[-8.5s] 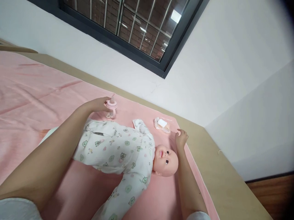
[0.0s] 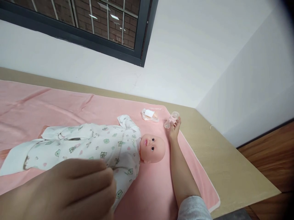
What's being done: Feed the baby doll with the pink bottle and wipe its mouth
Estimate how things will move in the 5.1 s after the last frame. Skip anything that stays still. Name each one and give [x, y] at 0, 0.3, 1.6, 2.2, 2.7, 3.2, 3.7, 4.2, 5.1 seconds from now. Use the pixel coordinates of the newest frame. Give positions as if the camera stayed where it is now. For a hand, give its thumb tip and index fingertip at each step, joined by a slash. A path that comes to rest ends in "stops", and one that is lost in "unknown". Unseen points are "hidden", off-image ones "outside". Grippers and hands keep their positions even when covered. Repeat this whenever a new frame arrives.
pink baby bottle: [171, 121] [171, 122] [172, 118] [139, 118] [130, 121] [128, 118] [119, 110] [83, 98] [86, 110]
clear bottle cap: [175, 116] [175, 116] [174, 112] [142, 103] [131, 111] [138, 114] [162, 108] [170, 126] [168, 128]
right hand: [172, 122]/[179, 117] [168, 122]/[180, 118] [167, 119]/[177, 114] [132, 127]/[144, 104] [120, 135]/[132, 108] [123, 136]/[144, 103] [155, 113]/[173, 98] [168, 125]/[174, 119] [165, 127]/[174, 124]

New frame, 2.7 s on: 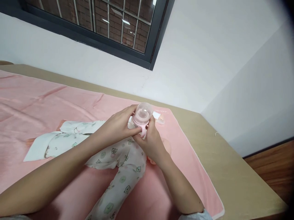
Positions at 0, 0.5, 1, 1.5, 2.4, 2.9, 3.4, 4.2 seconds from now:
pink baby bottle: [141, 120] [139, 118] [131, 109] [98, 97] [98, 108] [98, 109] [100, 108] [100, 108]
clear bottle cap: [144, 112] [152, 115] [174, 110] [175, 129] stops
baby doll in white pajamas: [114, 154] [114, 154] [114, 154] [114, 154] [114, 154] [114, 154] [114, 154] [123, 155]
left hand: [140, 127]/[145, 109] [139, 125]/[143, 103] [129, 115]/[133, 98] [100, 101]/[94, 89] [105, 108]/[93, 102] [102, 110]/[89, 97] [142, 108]/[142, 104] [167, 142]/[162, 143]
right hand: [133, 133]/[144, 109] [137, 134]/[156, 105] [166, 115]/[184, 102] [173, 128]/[179, 123] [170, 130]/[179, 127] [170, 129]/[179, 127] [177, 127]/[180, 126] [164, 125]/[163, 123]

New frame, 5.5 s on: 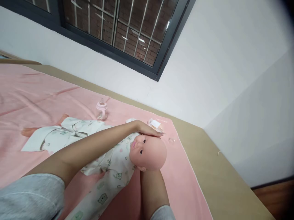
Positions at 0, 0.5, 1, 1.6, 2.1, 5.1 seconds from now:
pink baby bottle: [102, 110] [102, 110] [102, 110] [102, 110] hidden [128, 139]
baby doll in white pajamas: [110, 158] [112, 159] [106, 153] [103, 148] [102, 149] hidden
left hand: [164, 137]/[161, 143] [163, 142]/[164, 140] [158, 118]/[160, 114] [103, 100]/[92, 88] unknown
right hand: [140, 171]/[141, 169] [145, 169]/[144, 171] [129, 134]/[134, 136] [131, 132]/[134, 132] [128, 135]/[133, 134] unknown

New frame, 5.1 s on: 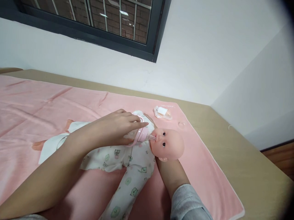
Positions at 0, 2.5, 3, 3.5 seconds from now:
pink baby bottle: [140, 134] [140, 135] [140, 135] [135, 125]
left hand: [130, 134]/[148, 126] [130, 135]/[147, 126] [130, 136]/[147, 126] [128, 127]/[141, 118]

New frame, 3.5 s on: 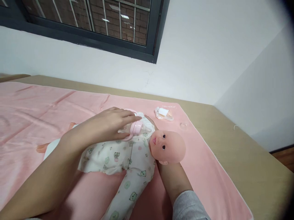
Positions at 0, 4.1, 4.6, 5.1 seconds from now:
pink baby bottle: [133, 128] [106, 110] stops

